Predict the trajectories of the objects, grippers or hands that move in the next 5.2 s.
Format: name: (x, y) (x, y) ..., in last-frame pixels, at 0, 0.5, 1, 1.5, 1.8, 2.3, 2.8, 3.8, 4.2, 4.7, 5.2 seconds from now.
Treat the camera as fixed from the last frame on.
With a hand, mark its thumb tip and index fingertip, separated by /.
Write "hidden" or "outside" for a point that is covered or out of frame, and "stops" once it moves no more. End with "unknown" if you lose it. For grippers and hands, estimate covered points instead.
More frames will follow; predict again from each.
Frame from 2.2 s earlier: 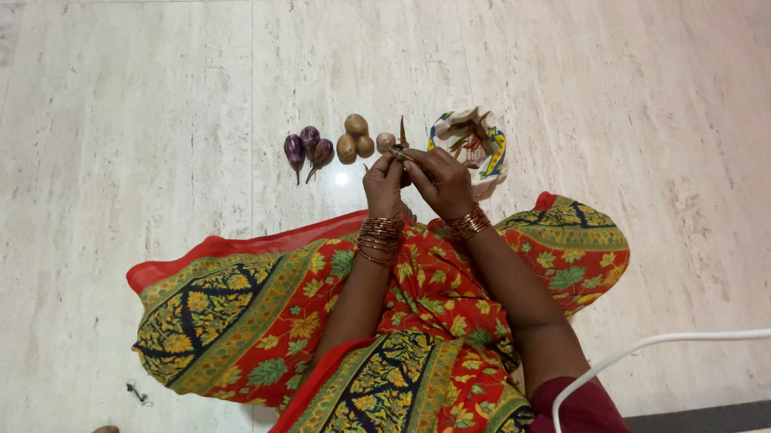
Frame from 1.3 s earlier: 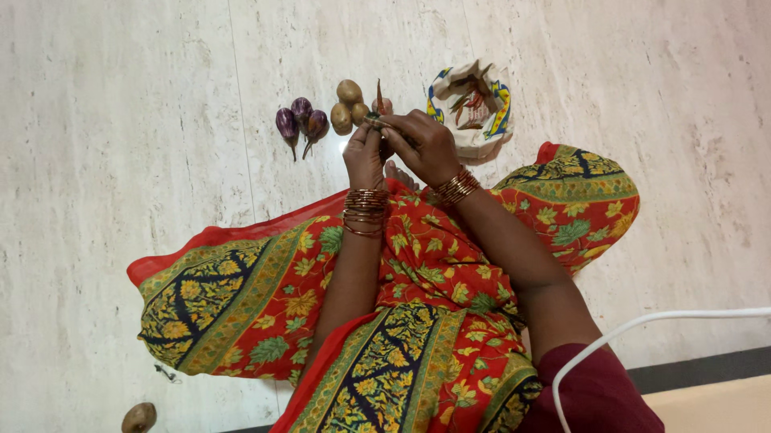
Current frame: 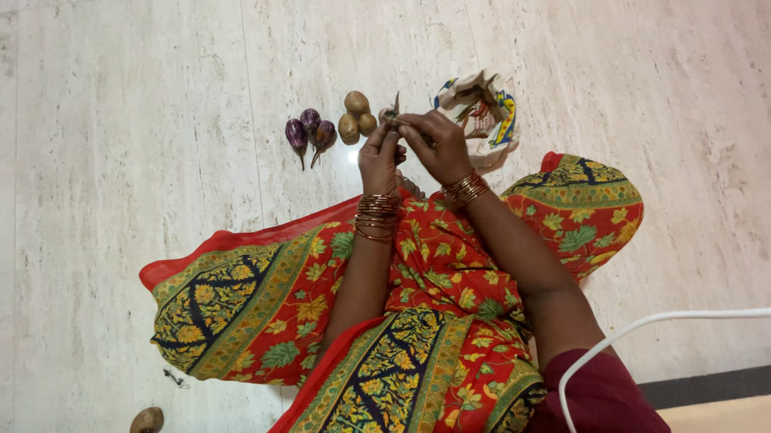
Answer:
small metal peeler: (395, 123) (416, 110) (396, 130) (406, 126) (390, 136) (405, 129) (418, 114) (412, 124) (407, 129) (401, 137) (426, 119)
red chili pepper: (396, 108) (418, 129) (403, 115) (413, 116) (388, 118) (402, 115) (422, 133) (413, 136) (408, 116) (410, 120) (432, 135)
left hand: (394, 128)/(395, 116) (416, 140)/(418, 130) (398, 138)/(403, 129) (411, 136)/(415, 132) (388, 134)/(391, 124) (401, 136)/(403, 126) (417, 141)/(420, 134) (410, 139)/(409, 131) (410, 140)/(412, 131) (408, 137)/(414, 133) (428, 144)/(431, 134)
right hand: (403, 128)/(400, 116) (423, 121)/(422, 106) (406, 142)/(401, 125) (414, 136)/(412, 119) (401, 146)/(396, 128) (414, 137)/(410, 121) (426, 125)/(422, 109) (419, 134)/(417, 118) (416, 139)/(413, 125) (412, 144)/(407, 132) (436, 123)/(434, 110)

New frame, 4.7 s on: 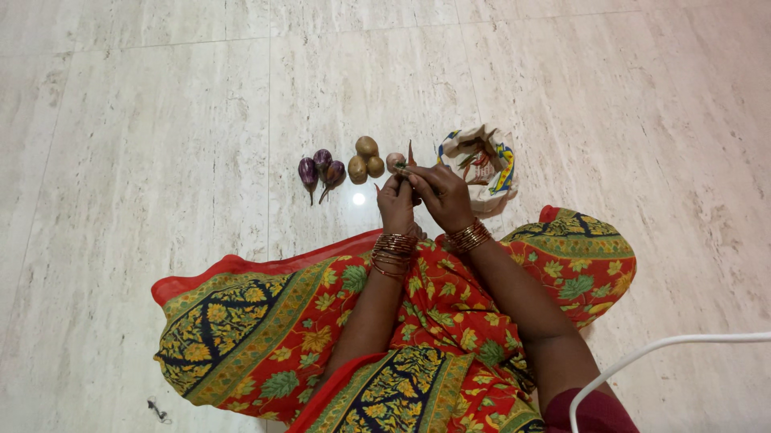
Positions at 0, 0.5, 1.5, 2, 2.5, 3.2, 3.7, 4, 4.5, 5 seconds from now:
small metal peeler: (404, 172) (426, 156) (406, 170) (423, 156) (426, 153) (419, 157) (404, 172) (426, 150) (404, 174) (422, 157)
red chili pepper: (411, 158) (431, 171) (415, 156) (431, 172) (434, 173) (424, 168) (407, 153) (435, 168) (410, 151) (434, 163)
left hand: (409, 173)/(415, 169) (428, 179)/(430, 170) (411, 175)/(415, 166) (427, 176)/(429, 168) (429, 178)/(433, 169) (420, 175)/(421, 166) (408, 169)/(408, 155) (432, 177)/(435, 164) (410, 170)/(410, 157) (428, 171)/(431, 161)
right hand: (413, 178)/(409, 167) (436, 160)/(433, 149) (415, 179)/(409, 164) (431, 164)/(430, 151) (434, 161)/(433, 148) (427, 165)/(425, 152) (414, 180)/(409, 166) (434, 158)/(433, 146) (412, 181)/(409, 168) (429, 164)/(428, 153)

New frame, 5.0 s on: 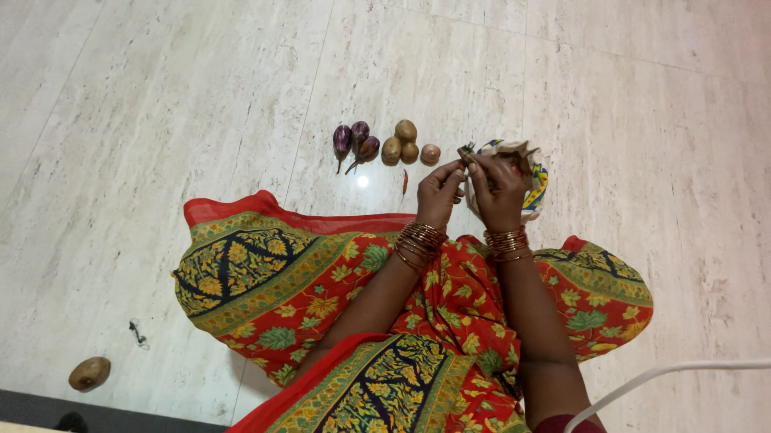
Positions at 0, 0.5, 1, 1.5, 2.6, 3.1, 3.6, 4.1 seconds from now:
small metal peeler: (467, 156) (469, 151) (448, 165) (468, 153) (464, 149) (449, 160) (464, 152) (471, 148)
red chili pepper: (466, 166) (471, 170) (451, 145) (469, 164) (469, 160) (459, 138) (470, 160) (476, 165)
left hand: (459, 172)/(464, 163) (468, 177)/(474, 168) (447, 163)/(453, 150) (463, 168)/(467, 159) (467, 166)/(472, 155) (453, 157)/(459, 145) (466, 165)/(471, 155) (471, 175)/(476, 165)
right hand: (472, 165)/(474, 154) (475, 160)/(477, 150) (455, 174)/(455, 162) (474, 161)/(474, 151) (472, 156)/(471, 147) (457, 171)/(456, 163) (470, 161)/(470, 152) (478, 155)/(478, 145)

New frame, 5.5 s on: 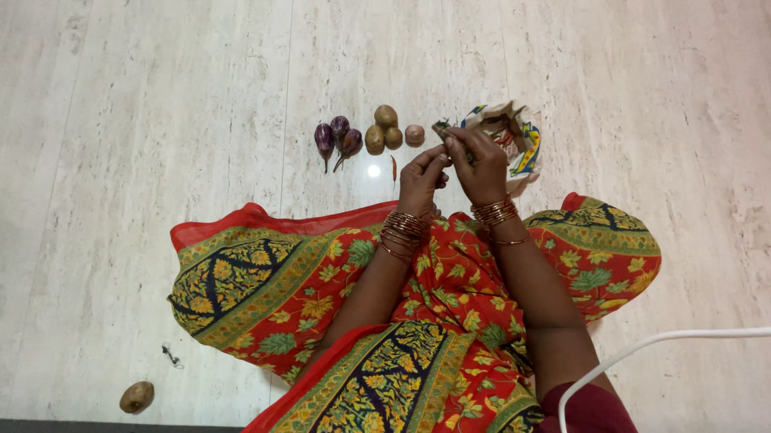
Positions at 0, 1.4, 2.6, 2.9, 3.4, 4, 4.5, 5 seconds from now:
small metal peeler: (443, 131) (434, 141) (432, 143) (436, 138) (425, 149) (438, 138) (447, 133) (421, 151)
red chili pepper: (447, 150) (435, 128) (423, 128) (434, 127) (421, 130) (436, 149) (446, 150) (416, 135)
left hand: (443, 157)/(448, 148) (431, 154)/(436, 146) (424, 151)/(426, 139) (434, 155)/(439, 145) (421, 151)/(427, 140) (438, 157)/(444, 146) (446, 162)/(450, 151) (419, 154)/(419, 137)
right hand: (449, 139)/(449, 129) (441, 148)/(440, 136) (438, 151)/(437, 139) (441, 148)/(442, 135) (433, 159)/(431, 146) (445, 149)/(444, 136) (454, 141)/(454, 130) (429, 161)/(427, 148)

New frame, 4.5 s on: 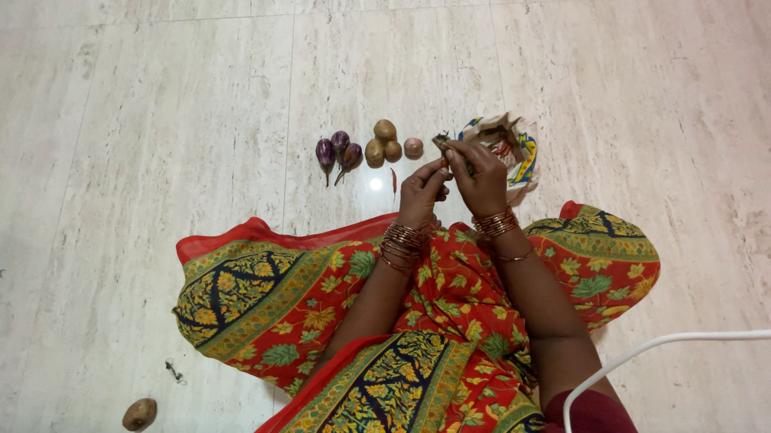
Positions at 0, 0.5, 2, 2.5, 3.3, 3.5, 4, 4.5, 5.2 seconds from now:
small metal peeler: (442, 143) (418, 162) (418, 164) (418, 162) (444, 142) (435, 147) (434, 149) (420, 161) (426, 158)
red chili pepper: (443, 160) (414, 146) (416, 147) (419, 147) (447, 159) (436, 157) (438, 162) (423, 146) (432, 147)
left hand: (444, 172)/(448, 161) (417, 165)/(417, 149) (414, 160)/(419, 149) (416, 161)/(422, 150) (442, 169)/(447, 159) (433, 163)/(437, 153) (440, 168)/(447, 159) (415, 161)/(421, 153) (425, 162)/(431, 152)
right hand: (449, 151)/(449, 140) (426, 171)/(423, 159) (425, 174)/(422, 160) (426, 171)/(423, 158) (450, 150)/(450, 139) (443, 158)/(442, 145) (443, 159)/(442, 146) (428, 170)/(426, 158) (433, 167)/(431, 155)

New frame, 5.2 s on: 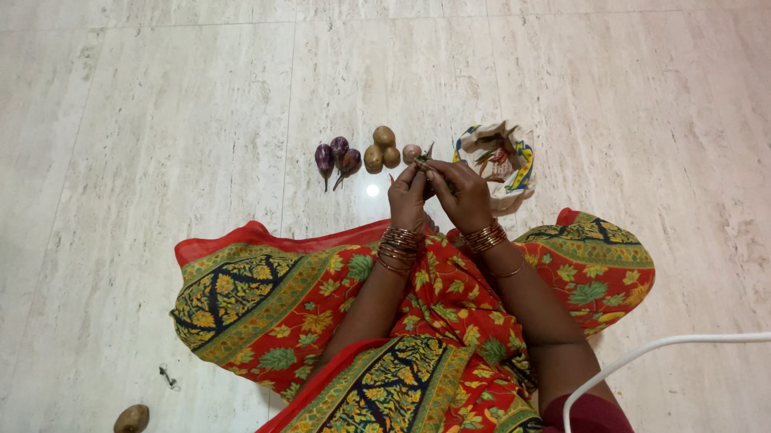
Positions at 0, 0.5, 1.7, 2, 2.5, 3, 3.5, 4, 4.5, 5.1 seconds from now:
small metal peeler: (424, 165) (449, 149) (423, 165) (444, 151) (429, 163) (421, 170) (446, 151) (433, 159) (425, 167) (478, 134)
red chili pepper: (429, 154) (451, 168) (429, 149) (452, 166) (438, 149) (421, 152) (455, 165) (445, 147) (430, 148) (468, 153)
left hand: (422, 169)/(428, 159) (447, 177)/(452, 166) (422, 165)/(431, 159) (447, 172)/(453, 165) (431, 165)/(433, 154) (421, 166)/(420, 153) (451, 173)/(454, 163) (441, 171)/(444, 159) (429, 166)/(431, 154) (464, 165)/(467, 156)
right hand: (431, 174)/(429, 162) (454, 156)/(454, 145) (431, 175)/(428, 162) (450, 163)/(450, 149) (436, 173)/(435, 159) (429, 181)/(427, 167) (453, 161)/(452, 149) (441, 169)/(440, 156) (433, 178)/(432, 165) (484, 143)/(484, 137)

